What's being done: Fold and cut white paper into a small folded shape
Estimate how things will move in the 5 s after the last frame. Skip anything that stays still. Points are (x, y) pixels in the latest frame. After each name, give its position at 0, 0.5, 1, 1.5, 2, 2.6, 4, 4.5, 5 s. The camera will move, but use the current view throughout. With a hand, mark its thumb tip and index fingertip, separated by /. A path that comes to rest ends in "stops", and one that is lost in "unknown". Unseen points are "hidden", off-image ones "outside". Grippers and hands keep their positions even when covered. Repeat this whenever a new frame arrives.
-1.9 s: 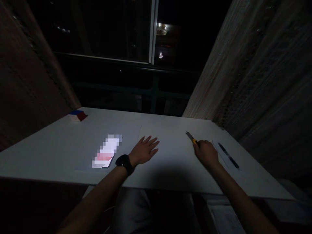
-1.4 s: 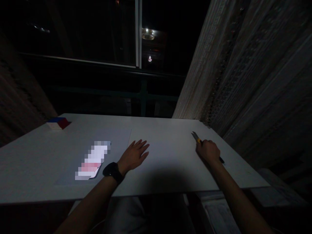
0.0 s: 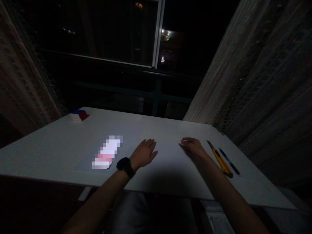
rectangular white paper piece: (163, 133) (163, 133) (167, 144) (157, 137) (139, 138) (127, 142) (132, 148) stops
square white paper sheet: (163, 164) (163, 164) (163, 164) (163, 164) (163, 164) (163, 164) (163, 164) (173, 170) (174, 166)
left hand: (158, 153)/(157, 144) (158, 153)/(157, 144) (157, 148)/(156, 138) (143, 133)/(143, 135) (121, 150)/(110, 142) (117, 145)/(106, 139) (161, 167)/(160, 155) stops
right hand: (180, 141)/(182, 140) (177, 141)/(179, 138) (177, 137)/(176, 131) (174, 134)/(169, 134) (146, 135)/(149, 134) (136, 138)/(137, 137) (167, 157)/(166, 144) (165, 153)/(166, 146) (169, 148)/(169, 145)

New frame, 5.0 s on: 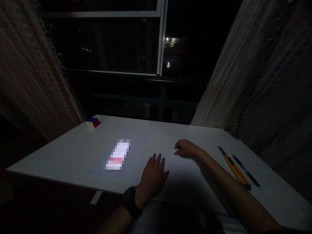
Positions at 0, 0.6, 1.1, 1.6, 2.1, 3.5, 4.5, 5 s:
square white paper sheet: (179, 174) (178, 160) (174, 160) (180, 146) (185, 153) (185, 154) (187, 154) (186, 157)
left hand: (168, 172)/(165, 160) (171, 139)/(159, 128) (162, 142)/(166, 149) (173, 143)/(176, 138) (163, 142)/(161, 144) (163, 144)/(162, 142) (165, 150)/(166, 147) (163, 147)/(166, 140)
right hand: (176, 154)/(176, 151) (181, 151)/(178, 152) (176, 162)/(174, 162) (185, 139)/(180, 138) (188, 147)/(186, 150) (190, 152)/(185, 147) (194, 157)/(183, 146) (193, 154)/(186, 149)

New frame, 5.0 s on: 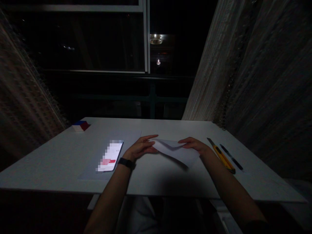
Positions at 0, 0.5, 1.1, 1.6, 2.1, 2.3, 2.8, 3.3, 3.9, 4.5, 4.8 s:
square white paper sheet: (174, 150) (161, 142) (156, 142) (159, 145) (161, 147) (161, 147) (164, 147) (166, 153) (163, 150) (157, 151) (157, 150)
left hand: (155, 143)/(157, 136) (152, 133)/(153, 134) (151, 135)/(150, 132) (154, 135)/(153, 133) (156, 136)/(155, 134) (156, 137)/(155, 134) (159, 139)/(157, 135) (160, 139)/(159, 138) (154, 138)/(155, 133) (153, 135)/(155, 131) (153, 135)/(154, 132)
right hand: (183, 148)/(177, 143) (169, 144)/(163, 138) (160, 153)/(160, 138) (160, 137)/(165, 127) (160, 139)/(163, 133) (160, 140)/(163, 134) (163, 138)/(165, 131) (163, 148)/(160, 137) (158, 141)/(158, 140) (153, 147)/(153, 140) (156, 142)/(156, 141)

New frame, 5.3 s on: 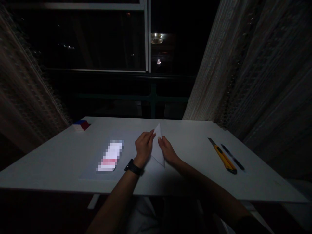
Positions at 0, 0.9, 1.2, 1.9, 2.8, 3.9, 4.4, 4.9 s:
square white paper sheet: (157, 150) (158, 146) (156, 143) stops
left hand: (154, 136)/(155, 131) (154, 134)/(154, 129) stops
right hand: (159, 139)/(157, 143) (154, 126)/(158, 129) (150, 124)/(154, 126) (152, 123)/(152, 124) (152, 121)/(154, 122) (152, 120)/(155, 121) (152, 118)/(156, 121) (153, 118)/(157, 120)

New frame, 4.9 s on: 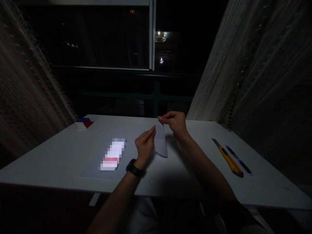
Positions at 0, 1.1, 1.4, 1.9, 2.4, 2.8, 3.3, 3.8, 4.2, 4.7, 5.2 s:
square white paper sheet: (160, 142) (160, 144) (160, 143) (160, 144) (161, 144) (162, 147) stops
right hand: (157, 117)/(161, 119) (156, 121)/(158, 124) (156, 121)/(159, 125) (157, 124)/(160, 129) (160, 128)/(161, 133) (160, 125)/(162, 127) (161, 124)/(164, 124) (160, 123)/(164, 124) (161, 121)/(164, 125) (162, 121)/(165, 124) (163, 123)/(163, 126)

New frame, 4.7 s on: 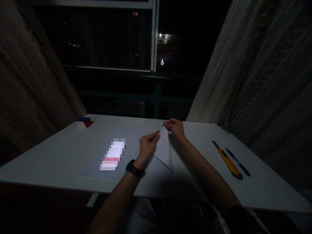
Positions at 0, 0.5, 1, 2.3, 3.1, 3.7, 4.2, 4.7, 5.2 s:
square white paper sheet: (163, 150) (163, 149) (163, 148) (165, 150) (167, 158) (167, 159) (168, 159) (167, 159) (169, 159)
left hand: (161, 136)/(159, 131) (160, 136)/(159, 133) (160, 135)/(158, 131) (161, 136)/(160, 139) (157, 134)/(158, 136) (155, 135)/(157, 135) (156, 133)/(157, 135) (155, 134)/(156, 133) (152, 128)/(158, 132)
right hand: (163, 122)/(166, 125) (163, 124)/(164, 127) (163, 130)/(164, 135) (163, 135)/(167, 141) (159, 144)/(163, 147) (160, 145)/(164, 148) (161, 145)/(164, 147) (160, 145)/(163, 148) (163, 143)/(166, 146)

